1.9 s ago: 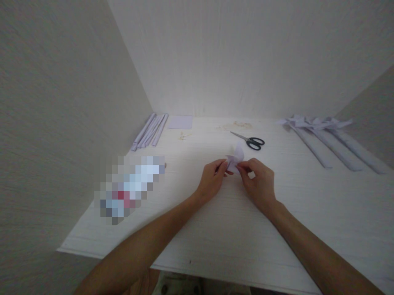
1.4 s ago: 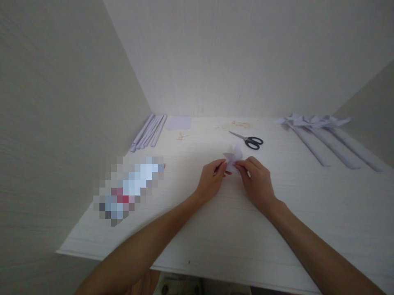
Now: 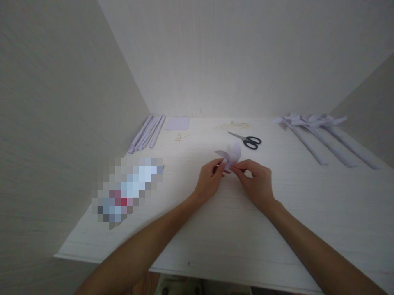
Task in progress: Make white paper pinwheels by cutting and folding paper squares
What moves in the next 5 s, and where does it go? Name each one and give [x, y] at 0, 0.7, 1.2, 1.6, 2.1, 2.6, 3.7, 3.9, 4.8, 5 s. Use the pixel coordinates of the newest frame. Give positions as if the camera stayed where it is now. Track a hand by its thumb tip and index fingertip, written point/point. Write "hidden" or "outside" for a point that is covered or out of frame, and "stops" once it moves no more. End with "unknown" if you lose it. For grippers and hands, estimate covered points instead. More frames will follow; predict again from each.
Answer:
white paper pinwheel head: [230, 159] [230, 159] [231, 159] [233, 160] [232, 160] [231, 160] [232, 160] [229, 162] [228, 165] [227, 167]
left hand: [226, 163]/[230, 161] [226, 162]/[230, 161] [228, 163]/[231, 161] [227, 162]/[232, 161] [228, 164]/[231, 162] [227, 162]/[231, 163] [228, 164]/[231, 162] [223, 161]/[229, 165] [226, 168]/[233, 168] [228, 172]/[233, 175]
right hand: [234, 168]/[233, 169] [235, 168]/[234, 170] [235, 168]/[236, 173] [237, 168]/[236, 174] [235, 167]/[238, 172] [236, 166]/[240, 173] [235, 165]/[237, 170] [235, 165]/[237, 169] [234, 167]/[237, 172] [233, 166]/[238, 173]

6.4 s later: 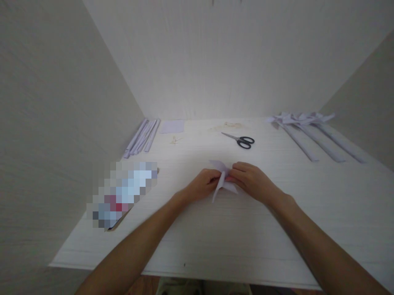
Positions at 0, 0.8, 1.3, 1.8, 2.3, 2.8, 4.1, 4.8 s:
white paper pinwheel head: [223, 178] [221, 174] [221, 171] [216, 160] [210, 161] [206, 157] [224, 176] [224, 177]
left hand: [223, 181]/[222, 188] [219, 175]/[224, 182] [220, 175]/[224, 180] [213, 165]/[216, 172] [215, 168]/[216, 171] [209, 162]/[209, 163] [226, 175]/[224, 184] [223, 172]/[215, 180]
right hand: [226, 180]/[232, 182] [228, 172]/[227, 174] [226, 171]/[226, 172] [231, 164]/[232, 158] [244, 155]/[243, 156] [243, 155]/[243, 157] [229, 179]/[229, 174] [228, 182]/[229, 176]

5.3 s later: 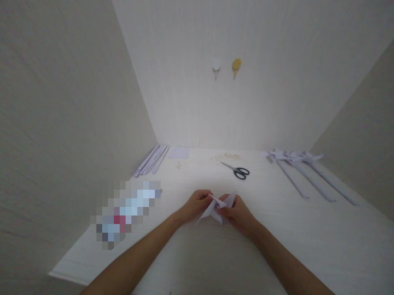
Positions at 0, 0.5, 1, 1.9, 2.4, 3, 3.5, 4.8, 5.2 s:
white paper pinwheel head: [216, 206] [219, 204] [218, 203] [221, 201] [241, 187] [239, 186] [238, 186] [229, 194] [226, 197]
rolled white paper stick: [161, 159] [161, 159] [164, 153] [169, 140] [220, 209] [213, 212] [205, 211] [195, 236] [194, 236]
left hand: [216, 198]/[212, 205] [181, 166]/[183, 166] [162, 162]/[162, 161] [170, 148]/[169, 147] [221, 212]/[223, 205] [218, 206]/[226, 207] [212, 196]/[216, 205] [211, 191]/[215, 198] [213, 193]/[215, 201]
right hand: [217, 213]/[218, 206] [219, 209]/[219, 204] [219, 210]/[219, 203] [222, 207]/[221, 200] [241, 190]/[240, 185] [237, 190]/[238, 187] [237, 188]/[238, 185] [230, 196]/[230, 192] [227, 199]/[226, 195]

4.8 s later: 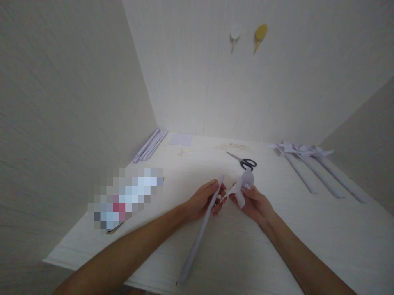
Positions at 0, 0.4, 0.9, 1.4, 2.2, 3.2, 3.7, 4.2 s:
white paper pinwheel head: [240, 187] [237, 189] [236, 189] [236, 189] [232, 190] stops
left hand: [220, 183]/[224, 189] [222, 184]/[225, 193] [223, 185]/[225, 193] [223, 186]/[225, 192] [225, 187]/[230, 193] [226, 187]/[235, 196] [227, 187]/[226, 204] [229, 189]/[226, 203]
right hand: [242, 189]/[241, 184] [238, 191]/[236, 187] [238, 192]/[233, 188] [237, 193]/[232, 189] [233, 194]/[233, 192] [233, 195]/[231, 187] [233, 195]/[229, 190] [234, 194]/[230, 190]

